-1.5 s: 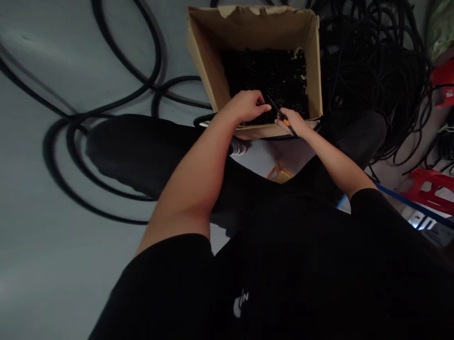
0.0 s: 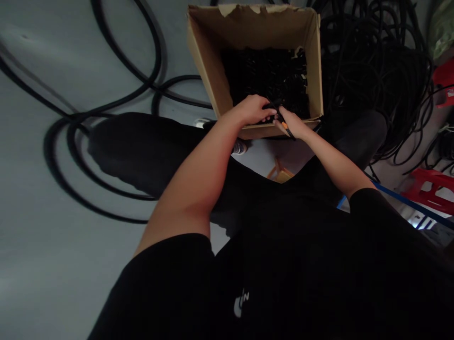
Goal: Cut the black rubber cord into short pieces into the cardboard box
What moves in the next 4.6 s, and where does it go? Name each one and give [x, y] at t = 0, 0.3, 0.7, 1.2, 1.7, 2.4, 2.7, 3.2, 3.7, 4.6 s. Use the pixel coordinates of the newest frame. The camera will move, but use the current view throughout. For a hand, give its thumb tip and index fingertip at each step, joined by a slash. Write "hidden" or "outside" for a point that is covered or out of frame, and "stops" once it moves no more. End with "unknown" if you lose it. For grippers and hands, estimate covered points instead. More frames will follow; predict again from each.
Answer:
long black rubber cord: [270, 106] [268, 100] [267, 102] [268, 102] [266, 99] [268, 99] [270, 106] [271, 105] [273, 105] [263, 94]
left hand: [275, 113]/[274, 114] [271, 107]/[270, 101] [270, 108]/[269, 108] [274, 103]/[271, 108] [264, 101]/[266, 106] [273, 109]/[271, 100] [275, 114]/[275, 108] [274, 112]/[274, 109] [278, 110]/[275, 111] [271, 96]/[267, 94]

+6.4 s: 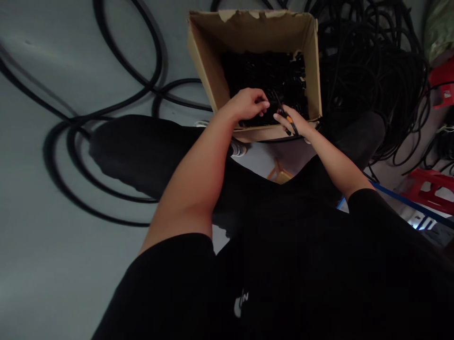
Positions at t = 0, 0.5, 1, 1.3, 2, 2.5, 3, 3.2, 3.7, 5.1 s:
left hand: [271, 107]/[270, 106] [268, 107]/[268, 107] [266, 103]/[267, 108] [265, 97]/[263, 104] [275, 112]/[276, 105] [273, 109]/[273, 103] stops

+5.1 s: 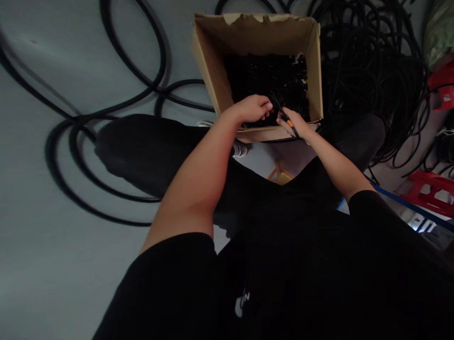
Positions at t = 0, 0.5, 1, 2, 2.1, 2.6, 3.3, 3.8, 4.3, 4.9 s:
black scissors with orange trim: [285, 117] [284, 116] [285, 118] [285, 124] [284, 120] [285, 121] [286, 120] [289, 119] [280, 126] [266, 111]
long black rubber cord: [272, 107] [270, 104] [274, 108] [274, 114] [273, 112] [273, 113] [267, 103] [269, 102] [271, 112] [257, 92]
left hand: [274, 110]/[273, 114] [277, 105]/[273, 113] [277, 112]/[274, 112] [278, 118]/[276, 123] [277, 115]/[274, 121] [274, 115]/[270, 122] [270, 108]/[271, 108] [275, 108]/[273, 103] [299, 115]/[289, 116] [278, 91]/[277, 99]
right hand: [267, 118]/[277, 119] [268, 119]/[277, 119] [264, 122]/[272, 120] [270, 127]/[274, 124] [273, 125]/[278, 123] [267, 123]/[277, 123] [266, 127]/[274, 114] [267, 124]/[278, 116] [267, 134]/[273, 115] [300, 83]/[290, 88]

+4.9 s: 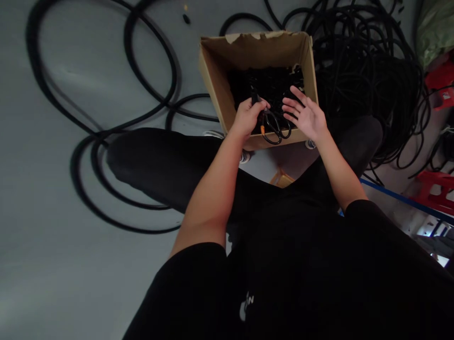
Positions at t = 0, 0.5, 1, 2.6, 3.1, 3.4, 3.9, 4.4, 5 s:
black scissors with orange trim: [265, 116] [268, 115] [268, 115] [300, 93] [304, 96] [304, 103] [285, 127] [280, 121] [253, 117]
long black rubber cord: [255, 99] [255, 99] [259, 100] [133, 88] [239, 120] [265, 127] [258, 134] [270, 128] [278, 117]
left hand: [275, 97]/[275, 105] [268, 95]/[270, 106] [278, 98]/[276, 107] outside unknown
right hand: [294, 88]/[286, 94] [281, 94]/[277, 110] [268, 106]/[272, 114] [289, 83]/[286, 85] [288, 82]/[286, 82] [296, 96]/[292, 95] [276, 106]/[270, 124] unknown

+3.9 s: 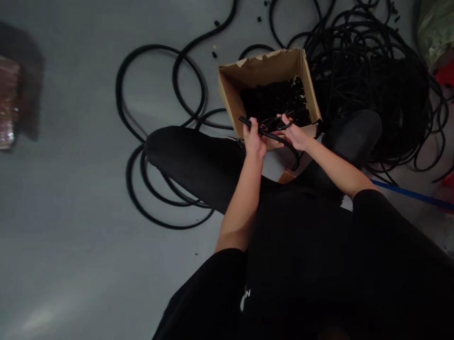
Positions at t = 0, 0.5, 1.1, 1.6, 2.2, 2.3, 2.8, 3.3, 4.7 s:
black scissors with orange trim: [281, 121] [279, 119] [255, 116] [253, 120] [261, 127] [260, 126] [259, 128] [266, 131] [267, 131]
long black rubber cord: [260, 130] [270, 125] [276, 114] [278, 108] [279, 116] [281, 116] [282, 118] [280, 122] hidden
left hand: [263, 108]/[266, 117] [280, 132]/[272, 120] [271, 120]/[263, 116] [263, 120]/[258, 123] [271, 124]/[266, 132] [270, 122]/[269, 132] [273, 133]/[261, 138] [281, 129]/[271, 136] [280, 131]/[268, 138]

